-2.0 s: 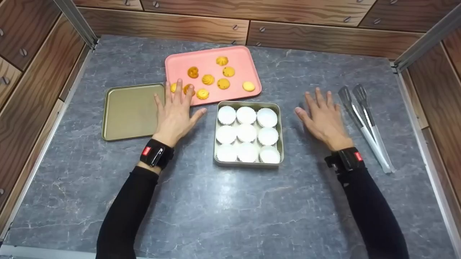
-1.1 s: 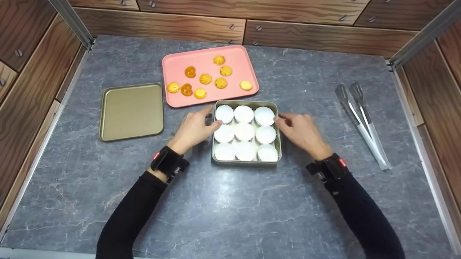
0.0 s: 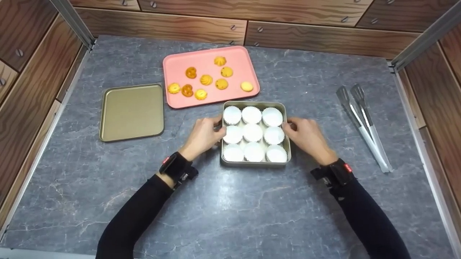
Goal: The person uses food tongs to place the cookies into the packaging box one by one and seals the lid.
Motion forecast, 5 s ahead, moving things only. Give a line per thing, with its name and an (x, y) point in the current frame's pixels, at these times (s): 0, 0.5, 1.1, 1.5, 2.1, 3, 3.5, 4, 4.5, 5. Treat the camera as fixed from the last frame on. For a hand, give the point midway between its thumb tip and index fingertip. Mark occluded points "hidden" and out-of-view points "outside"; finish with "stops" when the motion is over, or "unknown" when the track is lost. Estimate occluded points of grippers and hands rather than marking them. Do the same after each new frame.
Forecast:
metal food tongs: (365, 127) (365, 127) (365, 126) (365, 127) (345, 113) (288, 96) (287, 93) (287, 93) (289, 94) (290, 109)
right hand: (289, 130) (324, 114) (365, 120) (363, 132) (344, 114) (290, 107) (288, 105) (285, 104) (287, 101) (287, 116)

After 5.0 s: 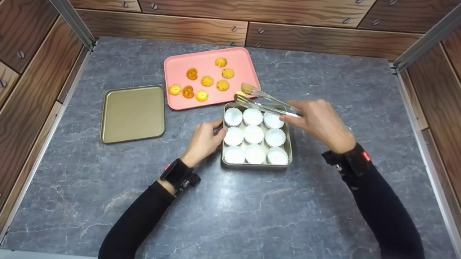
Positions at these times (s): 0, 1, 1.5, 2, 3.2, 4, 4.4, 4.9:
metal food tongs: (292, 111) (281, 123) (281, 123) (278, 111) (261, 90) (262, 89) (264, 89) (275, 90)
smooth pale yellow round cookie: (241, 95) (233, 114) (230, 118) (230, 118) (230, 118) (228, 114) stops
round golden chocolate chip cookie: (223, 85) (223, 85) (223, 85) (223, 85) (223, 85) (224, 83) (225, 80) (231, 77)
right hand: (288, 118) (279, 130) (278, 131) (280, 115) (264, 100) (263, 99) (266, 99) (276, 100)

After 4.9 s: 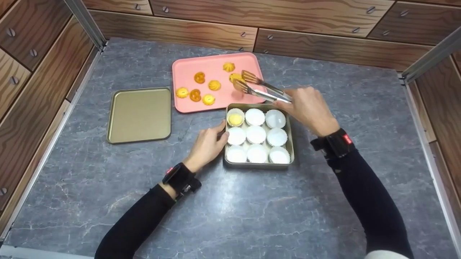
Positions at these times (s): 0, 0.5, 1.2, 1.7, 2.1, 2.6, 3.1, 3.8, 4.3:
metal food tongs: (282, 97) (298, 109) (309, 126) (307, 129) (305, 129) (304, 130) (299, 117) (281, 90) (272, 85)
round golden chocolate chip cookie: (239, 82) (250, 90) (258, 105) (258, 113) (257, 114) (254, 120) stops
right hand: (284, 107) (302, 121) (312, 137) (309, 141) (307, 141) (305, 141) (304, 126) (287, 99) (279, 99)

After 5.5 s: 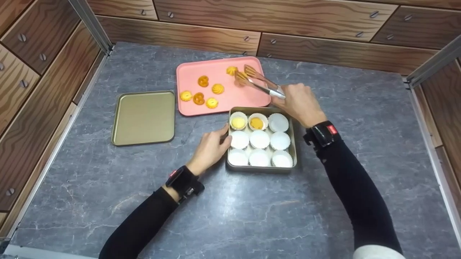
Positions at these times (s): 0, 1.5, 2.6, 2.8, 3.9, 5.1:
metal food tongs: (278, 91) (321, 126) (333, 136) (333, 136) (321, 124) (272, 84)
round golden chocolate chip cookie: (242, 77) (271, 98) (280, 118) (280, 120) (277, 125) (277, 125)
right hand: (283, 103) (323, 136) (337, 143) (338, 143) (322, 129) (278, 99)

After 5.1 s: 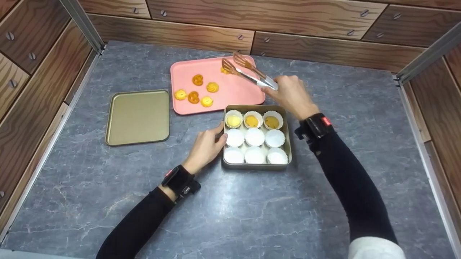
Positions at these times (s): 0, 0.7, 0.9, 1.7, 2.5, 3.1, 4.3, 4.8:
metal food tongs: (267, 82) (257, 80) (255, 78) (267, 85) (273, 93) (280, 94) (284, 101) (280, 100)
ridged golden swirl cookie: (226, 69) (226, 69) (227, 69) (240, 73) (244, 79) (244, 84) stops
right hand: (273, 96) (262, 93) (259, 91) (273, 98) (279, 107) (285, 108) (290, 115) (286, 115)

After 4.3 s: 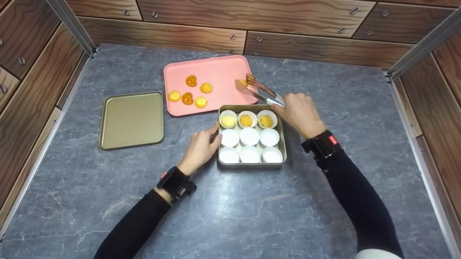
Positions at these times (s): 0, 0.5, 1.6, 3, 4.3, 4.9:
metal food tongs: (277, 100) (274, 99) (276, 100) (287, 120) (282, 149) (284, 144)
ridged golden swirl cookie: (243, 83) (241, 84) (242, 85) (240, 100) (229, 133) (228, 136)
right hand: (284, 114) (280, 113) (283, 113) (292, 129) (288, 159) (286, 149)

